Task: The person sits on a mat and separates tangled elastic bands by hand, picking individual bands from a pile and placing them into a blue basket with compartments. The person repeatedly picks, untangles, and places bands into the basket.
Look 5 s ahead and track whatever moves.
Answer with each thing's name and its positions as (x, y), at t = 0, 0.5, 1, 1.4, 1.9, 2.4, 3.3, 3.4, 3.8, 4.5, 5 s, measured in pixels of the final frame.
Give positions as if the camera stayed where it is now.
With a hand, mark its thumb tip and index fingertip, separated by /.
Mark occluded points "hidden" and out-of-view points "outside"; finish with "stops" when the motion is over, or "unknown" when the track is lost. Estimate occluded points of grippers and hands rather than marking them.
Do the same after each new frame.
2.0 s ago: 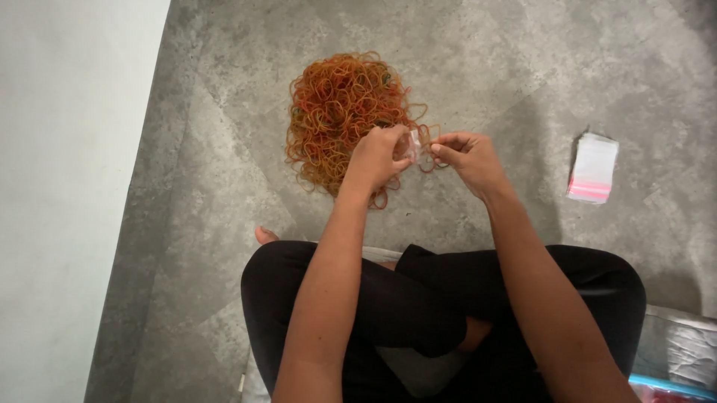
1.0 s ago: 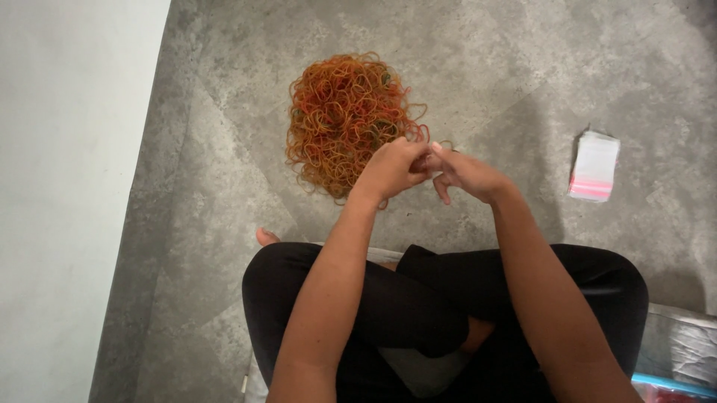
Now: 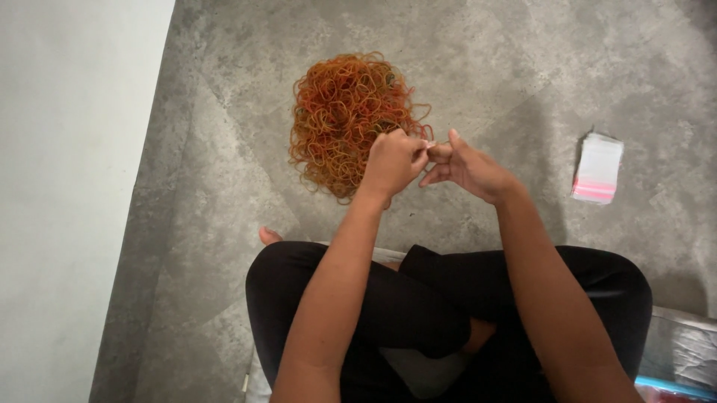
small clear bag with red rubber bands: (423, 153) (417, 154) (414, 151) (417, 148) (422, 150) (422, 156) (420, 155) (420, 155) (421, 157) (431, 162) (434, 164)
left hand: (427, 153)/(424, 155) (413, 145)/(410, 147) (412, 142)/(412, 139) (415, 144)/(417, 141) (420, 149)/(422, 145) (431, 155)/(428, 150) (417, 152)/(408, 158) (420, 151)/(408, 158) (421, 155)/(409, 162) (428, 167)/(418, 173) (427, 183)/(431, 155)
right hand: (454, 131)/(414, 156) (424, 151)/(412, 143) (429, 149)/(424, 140) (423, 159)/(426, 129) (437, 140)/(433, 136) (432, 159)/(430, 152) (431, 151)/(425, 147) (431, 146)/(424, 146) (423, 161)/(422, 144) (428, 168)/(436, 157) (439, 158)/(437, 152)

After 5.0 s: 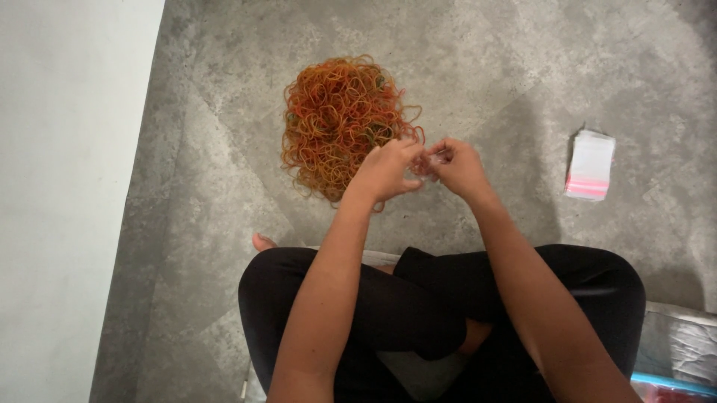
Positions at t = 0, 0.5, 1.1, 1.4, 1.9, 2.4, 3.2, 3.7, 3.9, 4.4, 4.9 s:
small clear bag with red rubber bands: (426, 166) (423, 162) (423, 164) (426, 158) (426, 164) (417, 166) (414, 161) (417, 155) (419, 155) (420, 148) (418, 157)
left hand: (419, 184)/(423, 156) (420, 161)/(418, 159) (424, 156)/(428, 155) (419, 140)/(423, 139) (419, 143)/(421, 140) (423, 154)/(421, 147) (412, 151)/(410, 147) (406, 140)/(404, 139) (406, 139)/(403, 138) (406, 133)/(409, 131) (404, 132)/(406, 123)
right hand: (431, 159)/(429, 153) (432, 151)/(436, 138) (433, 151)/(430, 153) (445, 139)/(442, 138) (441, 138)/(440, 143) (425, 146)/(425, 149) (425, 144)/(424, 147) (435, 140)/(433, 143) (438, 137)/(435, 140) (433, 141)/(435, 128) (418, 151)/(416, 149)

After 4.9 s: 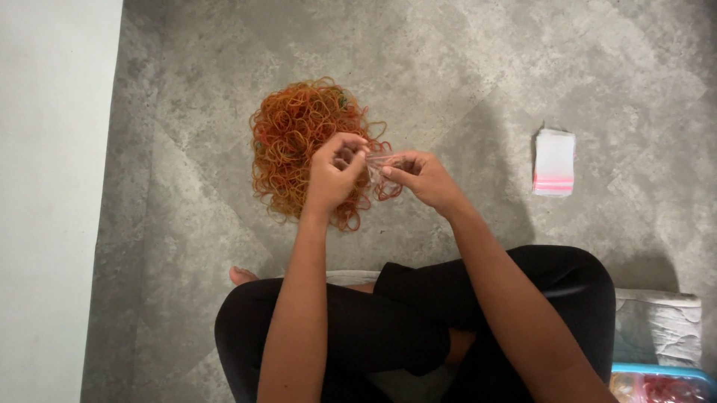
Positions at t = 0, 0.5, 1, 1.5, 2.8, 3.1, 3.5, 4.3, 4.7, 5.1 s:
small clear bag with red rubber bands: (383, 176) (393, 175) (386, 168) (385, 164) (384, 175) (388, 174) (392, 169) (414, 206) (541, 256) (657, 398)
left hand: (366, 153)/(367, 145) (355, 151)/(355, 151) (368, 151)/(368, 152) (386, 151)/(388, 151) (385, 161)/(382, 158) (384, 162)/(381, 159) (376, 153)/(374, 153) (415, 210)/(410, 199) (548, 268)/(547, 246) outside/(716, 402)
right hand: (382, 170)/(380, 168) (383, 169)/(385, 172) (382, 169)/(381, 168) (381, 165)/(381, 160) (382, 158)/(381, 159) (387, 157)/(387, 157) (402, 148)/(401, 151) (437, 195)/(436, 193) (600, 273)/(596, 265) outside

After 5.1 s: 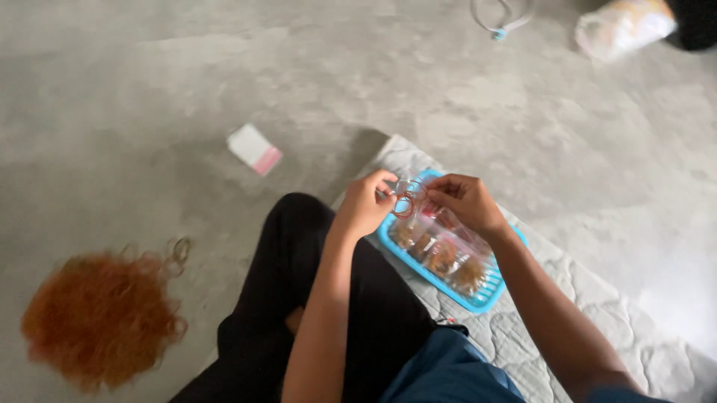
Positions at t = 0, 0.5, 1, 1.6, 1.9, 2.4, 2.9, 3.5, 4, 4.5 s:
small clear bag with red rubber bands: (408, 199) (406, 218) (436, 206) (435, 206) (457, 209) (457, 209) (461, 214) stops
blue plastic basket: (450, 242) (450, 242) (450, 242) (450, 242) (450, 242) (441, 220) (445, 219) (441, 218) stops
left hand: (393, 198)/(397, 181) (396, 212)/(398, 208) (414, 222)/(417, 214) (423, 224)/(425, 212) (417, 209)/(417, 205) (385, 189)/(375, 183) (401, 164)/(382, 174) (407, 163)/(396, 178) stops
right hand: (430, 195)/(429, 188) (432, 211)/(431, 207) (453, 195)/(453, 189) (441, 210)/(442, 201) (438, 226)/(439, 209) (488, 216)/(503, 203) (494, 220)/(497, 210) stops

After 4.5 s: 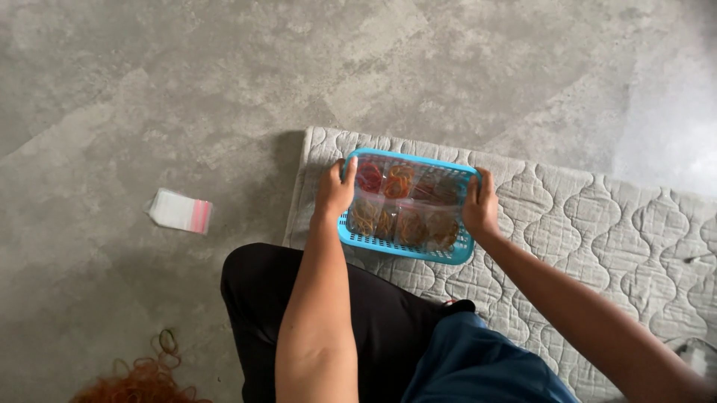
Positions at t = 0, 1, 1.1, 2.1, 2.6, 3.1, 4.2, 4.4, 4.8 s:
blue plastic basket: (409, 206) (408, 204) (407, 204) (383, 198) stops
small empty clear plastic bag: hidden hidden hidden (181, 207) (183, 214) (183, 214) outside outside outside
left hand: (354, 157)/(352, 176) (355, 155)/(352, 176) (356, 157)/(351, 175) (194, 240)/(193, 242) (185, 222)/(186, 229) (184, 225)/(187, 226) outside outside outside
right hand: (473, 177)/(470, 170) (471, 174)/(470, 167) (472, 174)/(470, 167) (237, 189)/(237, 181) (193, 207)/(202, 195) (192, 204)/(200, 193) outside/(187, 402) outside/(181, 402) (173, 396)/(178, 393)

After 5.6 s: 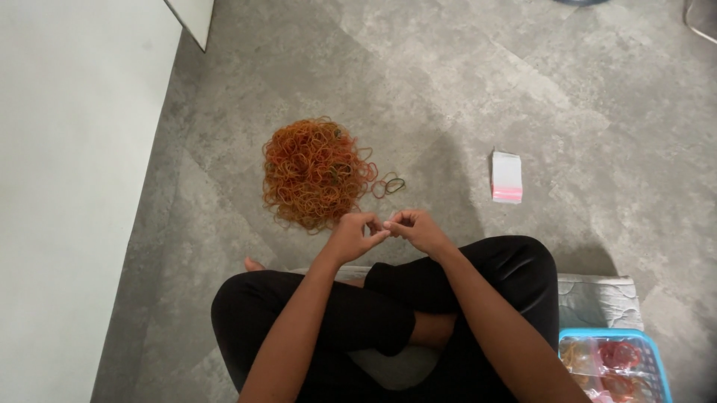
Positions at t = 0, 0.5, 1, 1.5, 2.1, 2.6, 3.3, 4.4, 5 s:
left hand: (390, 231)/(382, 231) (380, 227)/(375, 236) (385, 234)/(373, 244) (384, 233)/(369, 243) (372, 226)/(361, 238) (389, 247)/(391, 211) (388, 245)/(393, 217) (382, 233)/(380, 208) (387, 236)/(387, 214)
right hand: (384, 225)/(387, 229) (382, 227)/(384, 230) (381, 230)/(381, 235) (385, 230)/(385, 236) (388, 229)/(392, 238) (392, 222)/(387, 226) (384, 229)/(388, 233) (388, 208)/(382, 214) (380, 215)/(380, 245)

